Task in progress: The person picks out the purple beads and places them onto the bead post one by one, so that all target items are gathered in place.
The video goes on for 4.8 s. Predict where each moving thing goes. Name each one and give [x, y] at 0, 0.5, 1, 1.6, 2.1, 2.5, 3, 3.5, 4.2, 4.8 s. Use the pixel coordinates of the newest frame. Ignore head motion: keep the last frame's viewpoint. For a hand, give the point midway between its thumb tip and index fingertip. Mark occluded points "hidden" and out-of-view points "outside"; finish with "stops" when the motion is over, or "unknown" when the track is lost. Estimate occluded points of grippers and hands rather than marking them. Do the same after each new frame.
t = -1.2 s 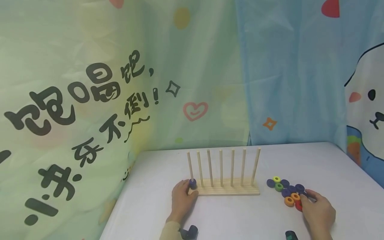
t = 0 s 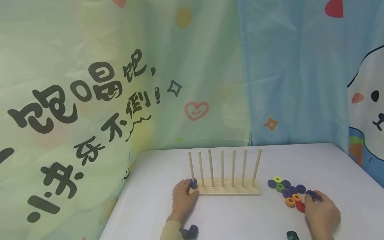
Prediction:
purple ring bead: [311, 195] [308, 190] [301, 189] [294, 187] [280, 187] [273, 188] [266, 188] [258, 190] [248, 194] [237, 199]
right hand: [316, 192] [314, 186] [307, 184] [297, 183] [281, 184] [273, 185] [268, 184] [259, 187] [249, 191] [239, 196]

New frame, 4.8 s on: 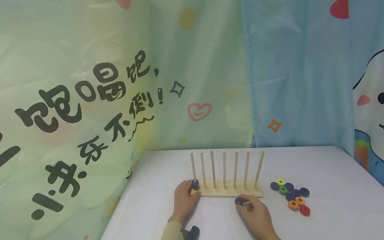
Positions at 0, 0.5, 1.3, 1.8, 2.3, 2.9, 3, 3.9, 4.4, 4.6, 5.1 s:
purple ring bead: [239, 201] [239, 201] [238, 202] [236, 203] [232, 207] [225, 208] [226, 208] [223, 195] [217, 190] [215, 187] [208, 178]
right hand: [241, 198] [241, 199] [241, 199] [238, 200] [233, 204] [227, 204] [227, 204] [225, 194] [219, 188] [217, 184] [211, 176]

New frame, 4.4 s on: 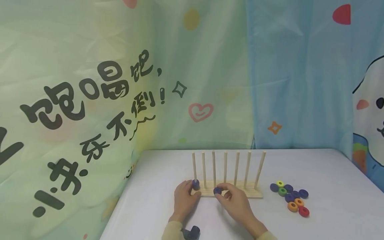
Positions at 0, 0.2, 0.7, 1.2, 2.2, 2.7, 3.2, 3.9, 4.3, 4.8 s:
purple ring bead: [218, 191] [216, 187] [210, 178] [204, 174] [198, 156] [196, 150] [194, 152] [195, 155] [194, 165] [196, 179]
right hand: [220, 188] [218, 185] [212, 177] [207, 173] [201, 155] [199, 149] [198, 150] [199, 153] [199, 153] [204, 153]

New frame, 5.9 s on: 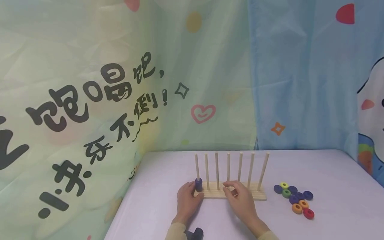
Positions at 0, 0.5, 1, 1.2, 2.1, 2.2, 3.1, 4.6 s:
right hand: [228, 184] [240, 189] [258, 188] [265, 187] [278, 185] [278, 185] [279, 186] [273, 190]

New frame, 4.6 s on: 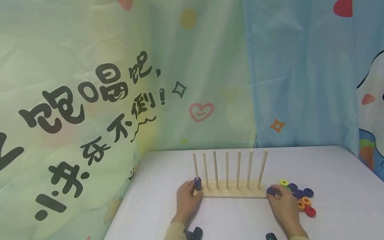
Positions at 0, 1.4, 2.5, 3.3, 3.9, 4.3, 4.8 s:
purple ring bead: [271, 191] [257, 190] [239, 198] [231, 202] [221, 206] [220, 204] [226, 186]
right hand: [273, 188] [258, 188] [241, 195] [233, 200] [223, 205] [223, 202] [229, 184]

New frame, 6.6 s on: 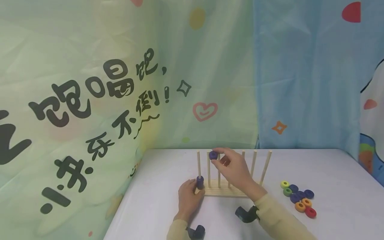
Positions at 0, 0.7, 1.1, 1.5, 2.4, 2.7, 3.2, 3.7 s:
purple ring bead: [214, 155] [203, 150] [199, 149] [199, 148] [199, 155] [200, 175] stops
right hand: [217, 155] [207, 149] [203, 148] [202, 147] [203, 153] [205, 151] [203, 159] [213, 171]

